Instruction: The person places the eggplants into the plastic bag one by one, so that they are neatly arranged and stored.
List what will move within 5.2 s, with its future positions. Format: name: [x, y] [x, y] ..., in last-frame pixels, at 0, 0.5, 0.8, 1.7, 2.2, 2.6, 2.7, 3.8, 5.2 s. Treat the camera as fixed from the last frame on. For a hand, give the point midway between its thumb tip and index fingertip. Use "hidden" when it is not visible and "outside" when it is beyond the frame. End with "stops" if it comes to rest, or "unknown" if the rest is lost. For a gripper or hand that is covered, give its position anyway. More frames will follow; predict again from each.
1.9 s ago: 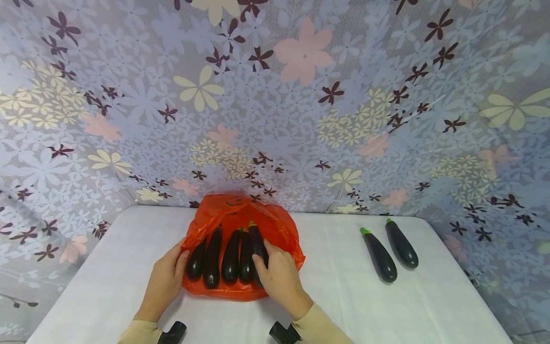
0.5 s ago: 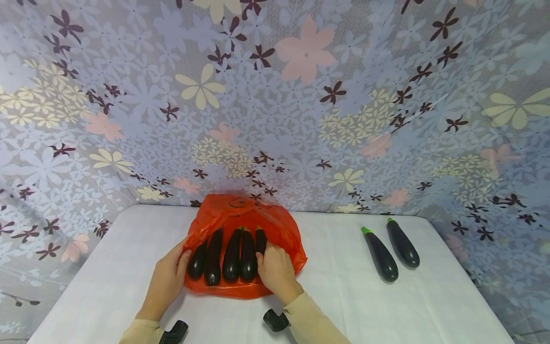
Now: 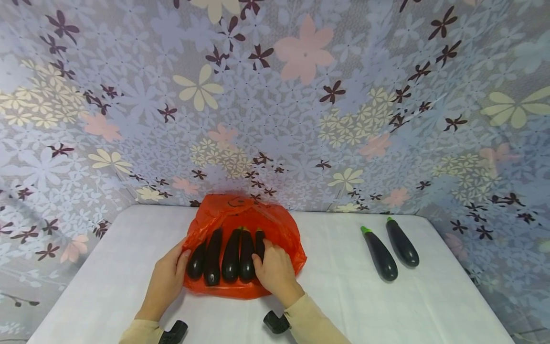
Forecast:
right hand: [265, 247] [264, 249] [271, 250] [317, 247] [348, 240] [371, 237] [374, 237] [400, 249] [394, 252]

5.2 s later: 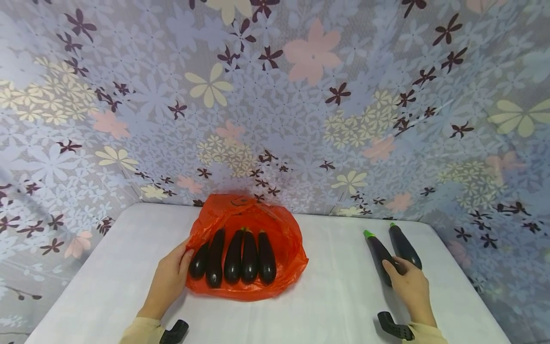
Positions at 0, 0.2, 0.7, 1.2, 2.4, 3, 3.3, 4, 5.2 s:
dark purple eggplant with green stem: [382, 259] [382, 257] [380, 253] [369, 249] [341, 250] [319, 256] [307, 261] [280, 268] [253, 259]
right hand: [396, 257] [396, 257] [393, 252] [383, 248] [356, 247] [333, 254] [323, 259] [293, 267] [265, 257]

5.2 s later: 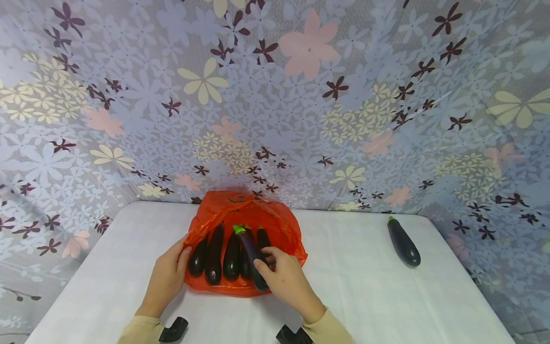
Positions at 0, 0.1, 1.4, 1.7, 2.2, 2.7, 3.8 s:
dark purple eggplant with green stem: [252, 256] [251, 256] [228, 250] [225, 248] [220, 252] stops
right hand: [264, 254] [264, 253] [240, 244] [238, 243] [236, 243] [242, 245] [276, 246]

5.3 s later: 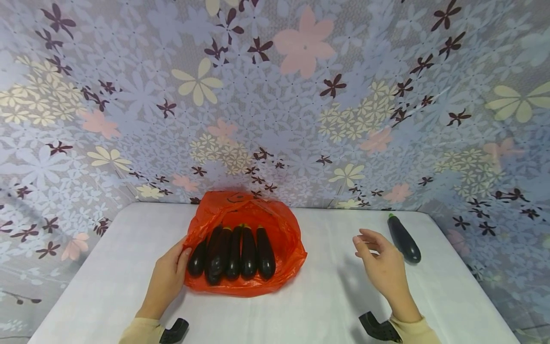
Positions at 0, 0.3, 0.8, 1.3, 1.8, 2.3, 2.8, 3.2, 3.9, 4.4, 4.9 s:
dark purple eggplant with green stem: [405, 240] [405, 240] [405, 240] [405, 240] [405, 240] [405, 240] [401, 243] [401, 242] [401, 241] [395, 241] [386, 245]
right hand: [362, 231] [377, 229] [398, 226] [411, 224] [414, 224] [413, 229] [412, 232] [411, 234] [413, 233] [406, 234] [397, 236]

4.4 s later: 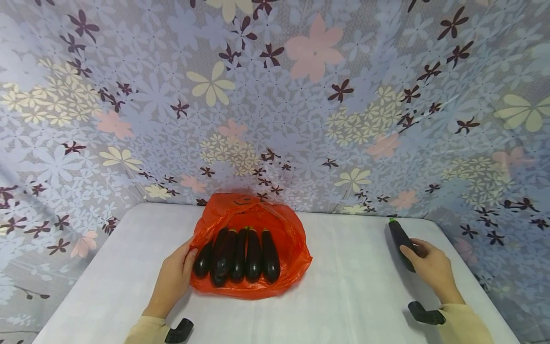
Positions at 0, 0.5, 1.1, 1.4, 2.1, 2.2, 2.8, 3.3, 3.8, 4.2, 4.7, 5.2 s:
dark purple eggplant with green stem: [403, 245] [394, 246] [385, 252] [377, 256] [359, 262] [357, 263] [339, 270] [322, 276] [307, 278] [295, 275] [278, 264] [272, 257]
right hand: [413, 241] [403, 243] [393, 248] [385, 251] [367, 256] [365, 258] [346, 265] [327, 273] [310, 278] [300, 274] [286, 264] [280, 256]

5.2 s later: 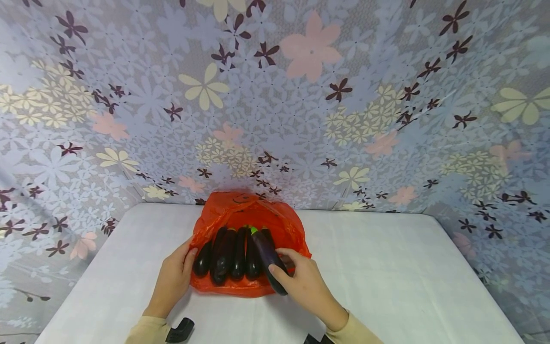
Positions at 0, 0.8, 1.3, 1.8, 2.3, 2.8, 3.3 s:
dark purple eggplant with green stem: [269, 260] [262, 253] [255, 249] [252, 248] [250, 248] [247, 248] hidden
right hand: [278, 257] [269, 249] [263, 244] [258, 243] [254, 243] [253, 244] unknown

